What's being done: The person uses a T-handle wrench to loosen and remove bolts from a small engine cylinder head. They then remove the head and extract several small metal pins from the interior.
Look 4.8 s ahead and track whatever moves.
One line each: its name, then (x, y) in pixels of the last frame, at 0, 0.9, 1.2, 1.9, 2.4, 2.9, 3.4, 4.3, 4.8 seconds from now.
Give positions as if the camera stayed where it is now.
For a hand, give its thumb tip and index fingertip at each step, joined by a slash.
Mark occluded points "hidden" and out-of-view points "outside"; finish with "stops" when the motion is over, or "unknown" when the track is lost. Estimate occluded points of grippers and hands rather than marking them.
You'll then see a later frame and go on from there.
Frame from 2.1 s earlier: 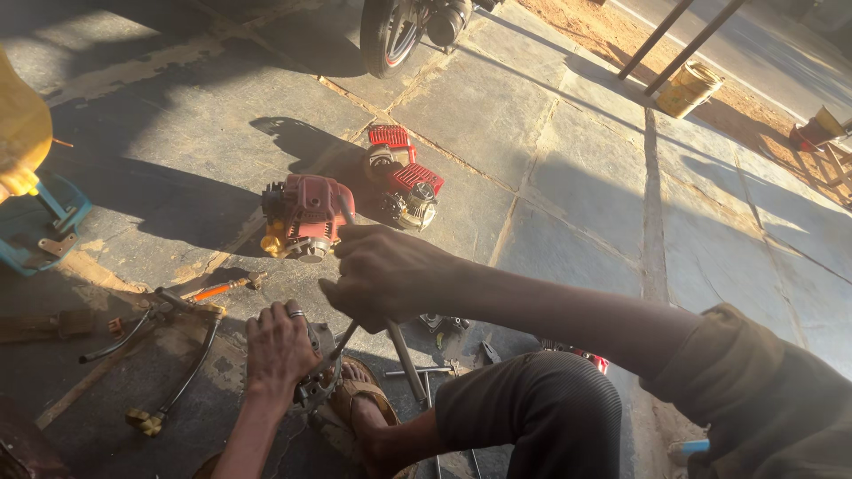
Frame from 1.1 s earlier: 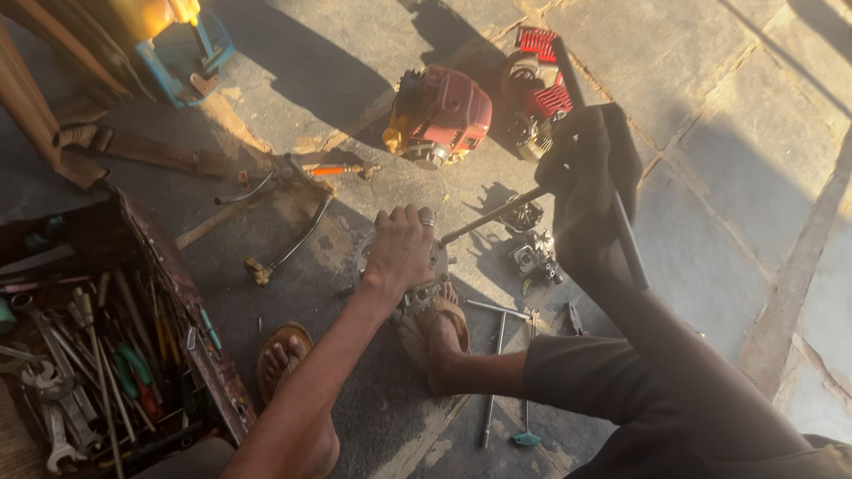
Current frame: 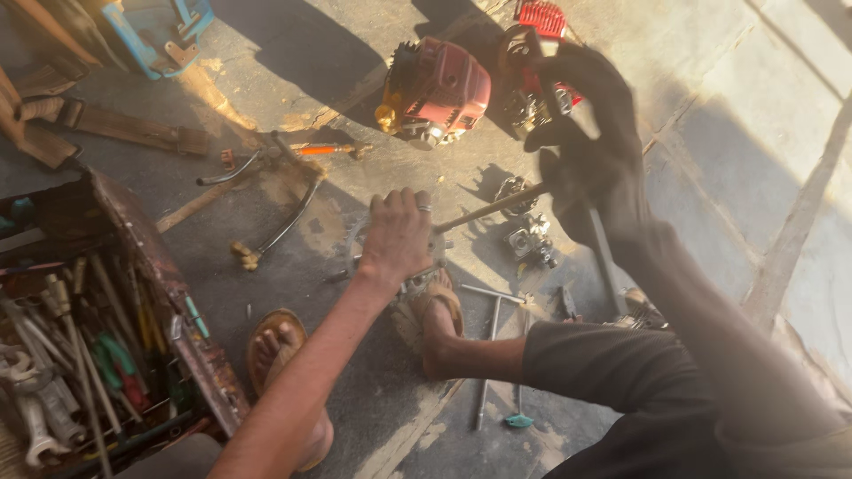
large T-handle socket wrench: (543, 189) (516, 137) (536, 100) (512, 172) (493, 203) (551, 150) (563, 262) (513, 275) (537, 235)
left hand: (418, 235)/(408, 210) (414, 224)/(397, 200) (414, 221)/(396, 197) (429, 222)/(401, 221) (430, 233)/(410, 203) (435, 252)/(415, 199) (440, 247)/(405, 227) (448, 246)/(420, 219) (448, 234)/(422, 209)
right hand: (520, 118)/(529, 110) (537, 75)/(511, 60) (537, 97)/(506, 44) (471, 135)/(484, 140) (488, 148)/(502, 167) (601, 68)/(575, 83) (686, 181)/(616, 225) (476, 258)/(513, 214) (571, 210)/(535, 218)

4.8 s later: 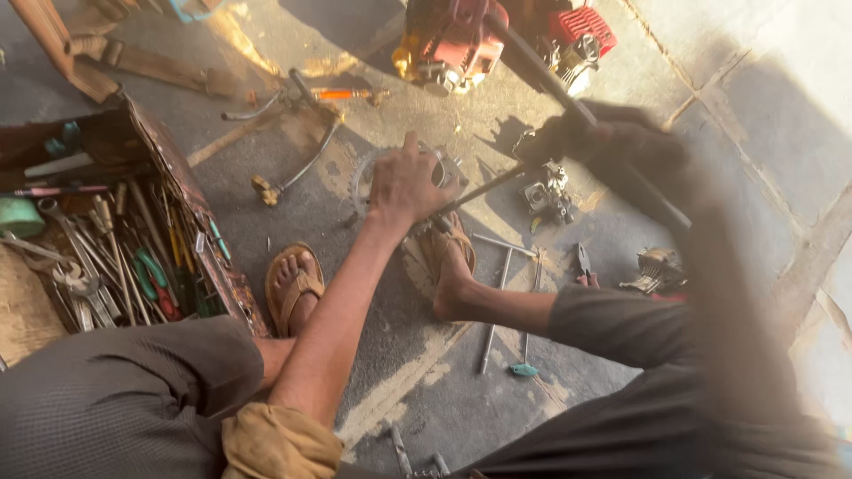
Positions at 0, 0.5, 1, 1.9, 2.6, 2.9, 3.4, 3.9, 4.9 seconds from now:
large T-handle socket wrench: (535, 160) (531, 173) (524, 209) (513, 227) (504, 208) (513, 203) (684, 197) (552, 311) (513, 240)
metal gearbox housing with sprocket: (431, 189) (429, 193) (419, 193) (429, 202) (428, 199) (426, 208) (431, 193) (446, 170) (413, 164)
left hand: (460, 184)/(437, 160) (459, 187)/(437, 159) (452, 202)/(422, 188) (460, 201)/(443, 177) (457, 197)/(443, 179) (471, 214)/(455, 181) (476, 201)/(456, 173) (439, 147)/(424, 127) (339, 128)/(360, 121)
right hand: (568, 132)/(535, 145) (584, 127)/(566, 120) (431, 238)/(407, 247) (537, 228)/(543, 207) (552, 216)/(562, 204) (509, 181)/(521, 187) (701, 199)/(682, 185) (547, 300)/(547, 296) (431, 189)/(416, 138)

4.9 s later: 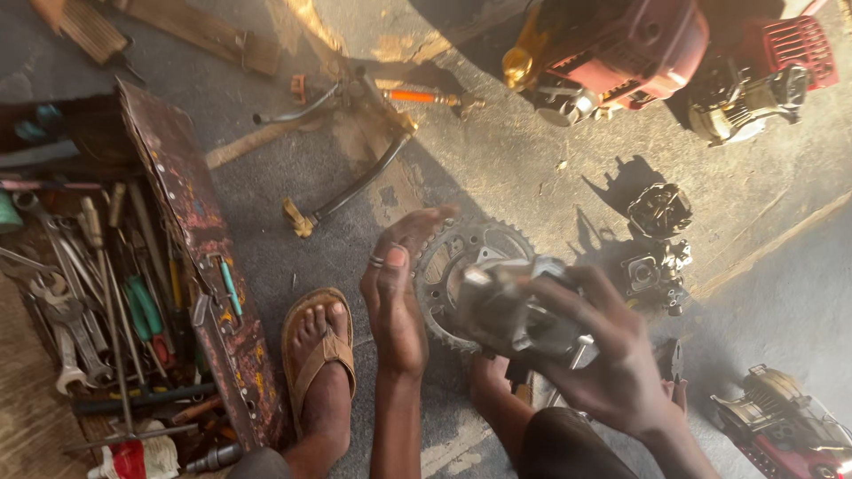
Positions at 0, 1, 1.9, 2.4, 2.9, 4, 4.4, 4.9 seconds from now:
metal gearbox housing with sprocket: (503, 303) (503, 307) (503, 307) (503, 307) (503, 307) (498, 362) (495, 353) (467, 319)
square metal cover plate: (643, 275) (652, 279) (666, 275) (662, 341) (601, 344) (500, 359) (495, 360) (479, 348)
left hand: (399, 253)/(437, 217) (395, 246)/(426, 241) (660, 303)/(630, 253) (710, 335)/(704, 285) (668, 358)/(667, 289) (494, 416)/(504, 331) (504, 410)/(508, 326) (459, 460)/(420, 306)
right hand: (520, 354)/(523, 286) (649, 285)/(673, 261) (653, 299)/(697, 246) (729, 324)/(668, 283) (646, 317)/(625, 310) outside outside outside

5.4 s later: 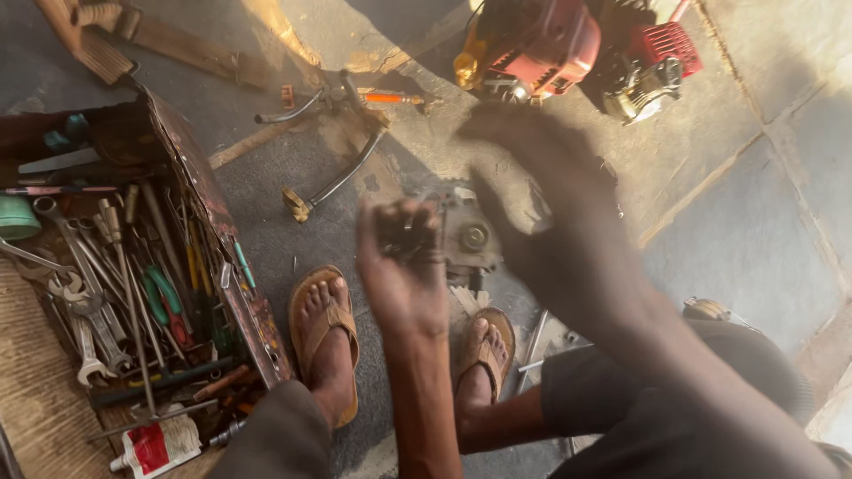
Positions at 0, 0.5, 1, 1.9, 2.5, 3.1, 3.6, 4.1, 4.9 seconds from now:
handful of small bolts: (406, 237) (317, 246) (425, 241) (409, 256) (310, 257) (312, 253) (311, 253) (326, 249) (345, 241)
left hand: (362, 204)/(383, 211) (268, 225)/(304, 235) (382, 217)/(432, 168) (369, 239)/(393, 204) (276, 259)/(294, 245) (275, 258)/(295, 244) (273, 257)/(296, 247) (290, 239)/(314, 210) (309, 230)/(351, 180)
right hand: (474, 184)/(466, 134) (400, 178)/(408, 126) (486, 233)/(464, 203) (501, 240)/(492, 218) (506, 280)/(488, 264) (534, 277)/(497, 260) (532, 289)/(487, 260) (520, 287)/(488, 265) (504, 281)/(493, 257)

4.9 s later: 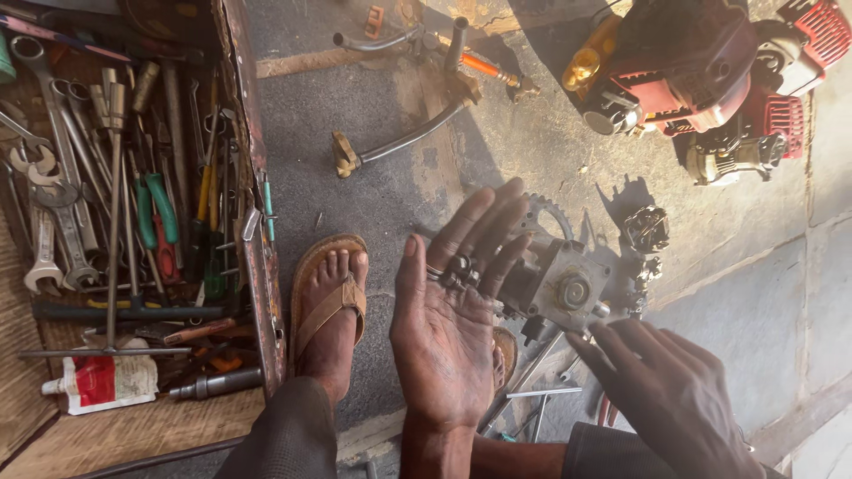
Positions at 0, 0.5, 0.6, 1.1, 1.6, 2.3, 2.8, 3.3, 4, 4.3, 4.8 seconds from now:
handful of small bolts: (457, 274) (562, 312) (550, 306) (438, 283) (430, 283) (427, 281) (431, 281) (431, 278) (451, 279) (531, 293) (445, 273)
left hand: (415, 245)/(487, 197) (539, 268)/(625, 253) (524, 262)/(596, 246) (406, 266)/(442, 243) (400, 263)/(439, 242) (399, 261)/(437, 244) (401, 260)/(438, 242) (401, 258)/(441, 240) (419, 246)/(461, 227) (504, 252)/(566, 224) (415, 258)/(449, 234)
right hand: (582, 352)/(580, 322) (576, 328)/(578, 295) (589, 316)/(598, 293) (558, 343)/(537, 313) (535, 323)/(544, 311) (579, 349)/(538, 303) (573, 339)/(537, 303) (575, 343)/(534, 299) (539, 320)/(549, 317) (558, 312)/(562, 289) (595, 248)/(589, 230)

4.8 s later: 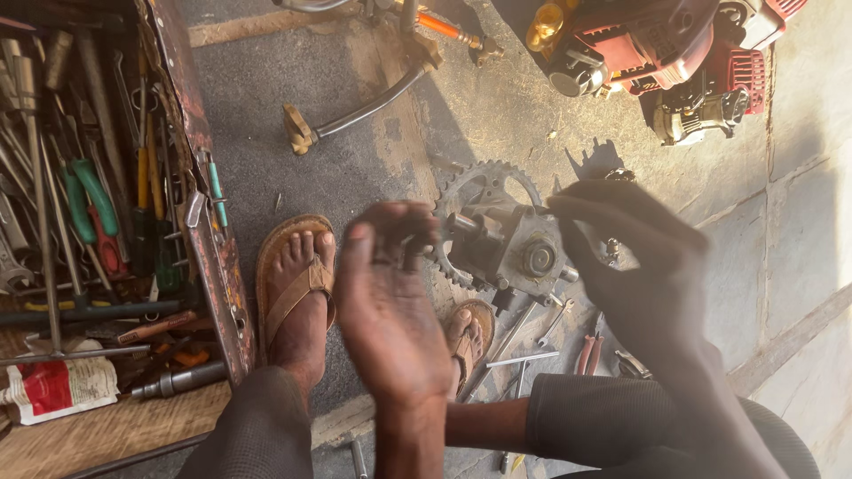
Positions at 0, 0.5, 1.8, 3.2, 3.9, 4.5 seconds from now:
left hand: (362, 235)/(400, 206) (355, 236)/(399, 208) (343, 237)/(372, 216) (309, 194)/(326, 169) (332, 188)/(351, 176) (354, 204)/(371, 183)
right hand: (560, 213)/(553, 193) (543, 226)/(505, 202) (548, 231)/(516, 214) (524, 235)/(528, 208) (504, 234)/(514, 207) (512, 236)/(511, 201)

